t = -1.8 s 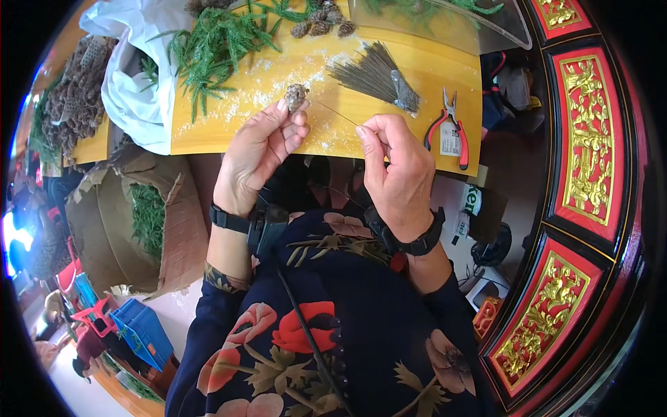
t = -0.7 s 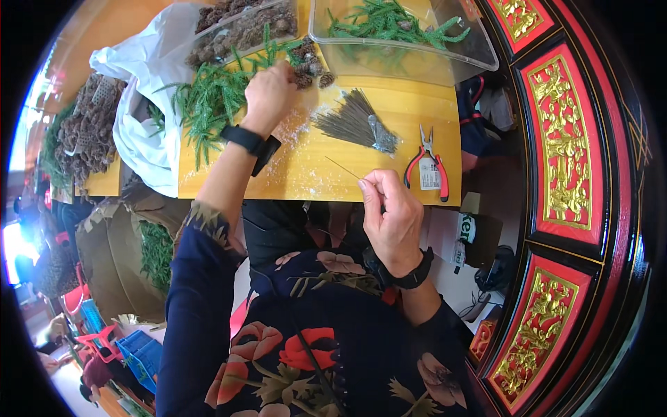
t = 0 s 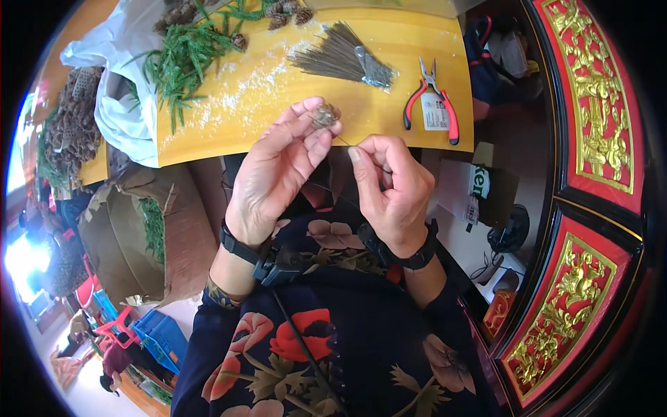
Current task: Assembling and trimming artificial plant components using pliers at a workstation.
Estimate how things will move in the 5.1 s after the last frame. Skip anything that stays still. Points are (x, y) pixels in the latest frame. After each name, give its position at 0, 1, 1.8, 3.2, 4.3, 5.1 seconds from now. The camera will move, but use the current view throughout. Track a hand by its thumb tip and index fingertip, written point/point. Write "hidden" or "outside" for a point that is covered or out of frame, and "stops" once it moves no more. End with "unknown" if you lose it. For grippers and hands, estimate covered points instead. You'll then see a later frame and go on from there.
small brown pine cone: (324, 116) (328, 124) (335, 135) (336, 142) (331, 146) (329, 152)
thin brown wire: (345, 142) (335, 135) (335, 132) (331, 136) (331, 143) (329, 146)
left hand: (299, 118)/(318, 98) (306, 128)/(326, 111) (315, 131)/(334, 115) (321, 132)/(330, 122) (309, 132)/(326, 129) (307, 135)/(323, 132)

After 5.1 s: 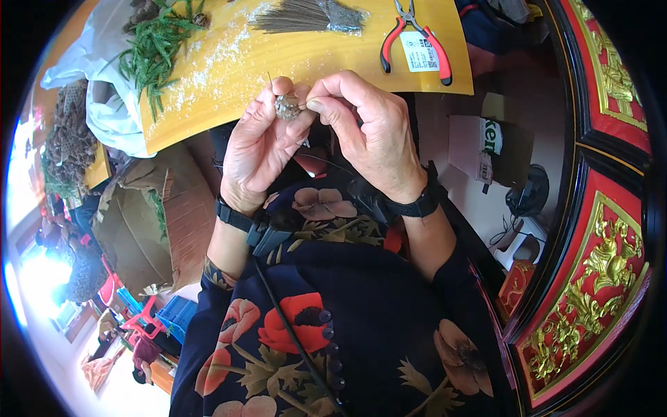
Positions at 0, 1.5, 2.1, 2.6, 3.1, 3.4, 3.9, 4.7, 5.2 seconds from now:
small brown pine cone: (288, 106) (319, 125) (257, 111) (210, 120) (208, 127) (210, 126) (214, 132) stops
thin brown wire: (291, 101) hidden (269, 89) (212, 95) (207, 106) (209, 105) (213, 119) (226, 109) (217, 111)
left hand: (263, 94)/(282, 87) (312, 115)/(321, 119) (251, 101)/(255, 99) (196, 111)/(208, 94) (196, 118)/(204, 105) (197, 118)/(208, 109) (204, 122)/(213, 117) (203, 121)/(209, 120) (204, 120)/(208, 107)
right hand: (322, 98)/(321, 96) (330, 100)/(331, 91) (295, 72)/(294, 60) (225, 89)/(227, 75) (219, 107)/(218, 105) (219, 111)/(225, 111) (206, 108)/(212, 110) (222, 83)/(224, 82) (219, 99)/(228, 97)

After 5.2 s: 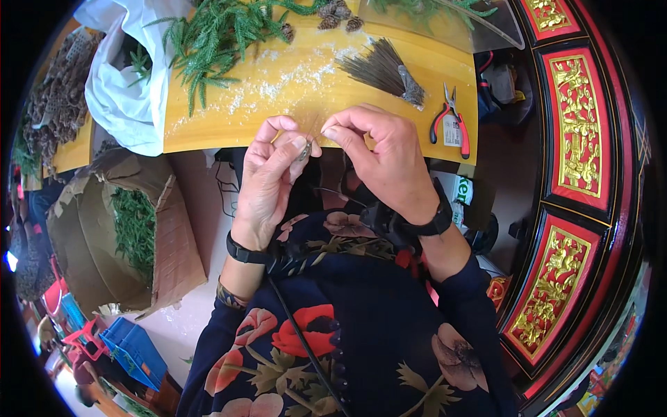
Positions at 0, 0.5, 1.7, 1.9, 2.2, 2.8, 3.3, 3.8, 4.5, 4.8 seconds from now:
small brown pine cone: (304, 149) (310, 150) (319, 154) (315, 148) (327, 152) (345, 147) (354, 138) (373, 153) (391, 157) (410, 159)
thin brown wire: (317, 136) (315, 138) (332, 137) (335, 136) (343, 150) (362, 135) (367, 136) (385, 139) (409, 144) hidden
green artificial pine sprig: (295, 7) (295, 7) (295, 7) (295, 7) (295, 7) (295, 7) (295, 7) (295, 7) outside outside
left hand: (297, 138)/(297, 126) (305, 141)/(301, 122) (315, 149)/(322, 157) (327, 150)/(322, 148) (335, 151)/(337, 151) (355, 149)/(349, 148) (366, 140)/(366, 143) (380, 160)/(369, 142) (310, 19)/(311, 10) (297, 1)/outside
right hand: (333, 127)/(334, 127) (322, 135)/(318, 141) (334, 148)/(324, 141) (339, 142)/(329, 133) (359, 146)/(349, 127) (367, 143)/(365, 128) (371, 141)/(365, 133) (386, 144)/(378, 142) (411, 149)/(404, 149) (429, 154)/(423, 152)

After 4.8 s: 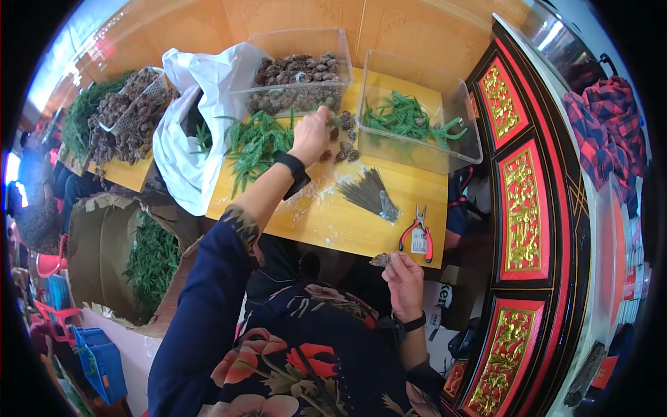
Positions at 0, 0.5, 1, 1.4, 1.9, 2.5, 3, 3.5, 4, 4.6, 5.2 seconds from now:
small brown pine cone: (380, 260) (370, 238) (331, 230) (329, 241) (336, 239) (341, 238) (338, 235) (337, 231) (336, 238) (340, 242) hidden
green artificial pine sprig: (308, 115) (326, 184) (322, 207) (326, 221) (333, 221) (335, 221) (334, 224) (332, 225) (334, 230) (337, 226) (331, 229)
left hand: (321, 129)/(320, 118) (299, 193)/(306, 184) (298, 216)/(303, 199) (307, 212)/(306, 198) (319, 218)/(327, 215) (323, 218)/(328, 220) (319, 218)/(325, 219) (314, 216)/(321, 214) (320, 227)/(326, 225) (338, 237)/(335, 227) (335, 240)/(333, 231)
right hand: (395, 256)/(391, 255) (385, 229)/(380, 228) (346, 213)/(344, 211) (339, 229)/(338, 228) (346, 230)/(346, 229) (349, 231)/(352, 226) (339, 244)/(346, 228) (336, 241)/(350, 214) (337, 246)/(346, 223) (335, 248)/(346, 226) (336, 226)/(331, 225)

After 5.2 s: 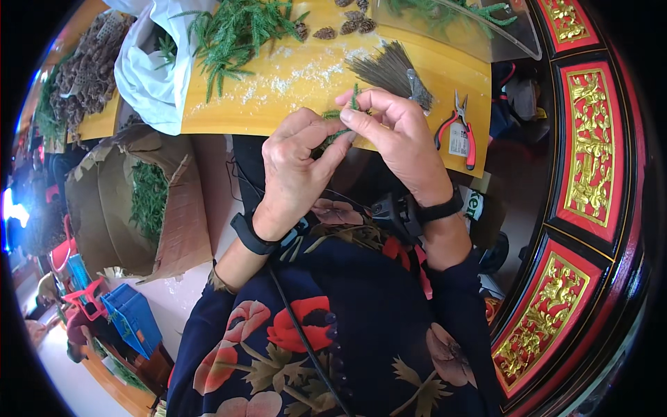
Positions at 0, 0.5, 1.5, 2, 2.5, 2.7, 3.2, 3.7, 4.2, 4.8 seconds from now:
small brown pine cone: hidden hidden (342, 150) (331, 177) (331, 174) (331, 173) (331, 171) (330, 180) (327, 170) (323, 159)
green artificial pine sprig: (339, 123) (343, 121) (340, 138) (340, 171) (344, 157) (343, 148) (335, 164) (337, 179) (337, 152) (332, 149)
left hand: (346, 138)/(342, 125) (338, 132)/(333, 123) (339, 135)/(339, 127) (333, 154)/(338, 151) (344, 163)/(346, 156) (344, 155)/(342, 144) (343, 152)/(342, 150) (337, 167)/(337, 163) (328, 153)/(324, 150) (328, 141)/(324, 142)
right hand: (347, 117)/(339, 117) (403, 141)/(401, 133) (356, 121)/(350, 115) (351, 142)/(347, 134) (356, 156)/(354, 151) (355, 141)/(357, 136) (358, 144)/(355, 135) (357, 153)/(358, 149) (385, 131)/(402, 119) (455, 134)/(469, 123)

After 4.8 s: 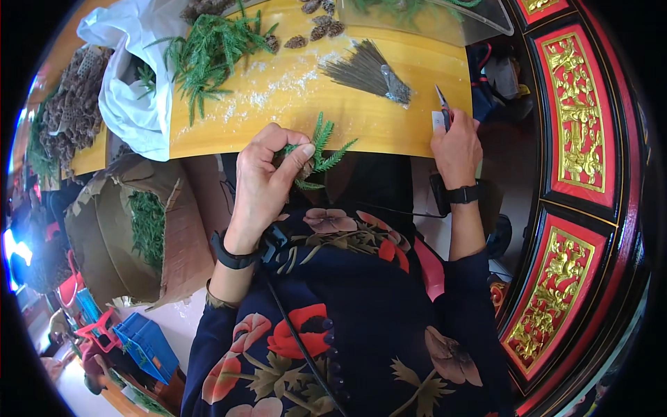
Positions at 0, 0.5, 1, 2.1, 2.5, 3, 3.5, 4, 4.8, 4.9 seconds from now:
small brown pine cone: (307, 167) (305, 175) (303, 184) hidden hidden hidden hidden hidden hidden hidden
green artificial pine sprig: (315, 156) (317, 168) (315, 176) (313, 168) (320, 164) (314, 158) (311, 146) (320, 160) (307, 163) (307, 160)
red-handled needle-nose pliers: (446, 115) (361, 145) (364, 150) (329, 123) (343, 108) (347, 119) (363, 111) (359, 132) (354, 128) (356, 120)
left hand: (309, 149)/(306, 151) (311, 154)/(310, 154) (308, 160)/(309, 160) (315, 163)/(306, 154) (316, 156)/(312, 154) (308, 145)/(309, 146) (303, 141)/(302, 139) (316, 143)/(317, 138) (304, 148)/(303, 144) (305, 146)/(304, 142)
right hand: (437, 123)/(451, 110) (376, 158)/(366, 135) (374, 158)/(358, 136) (326, 145)/(323, 119) (328, 134)/(326, 112) (329, 142)/(329, 123) (329, 134)/(336, 112) (334, 143)/(342, 124) (357, 132)/(348, 117) (350, 134)/(343, 122)

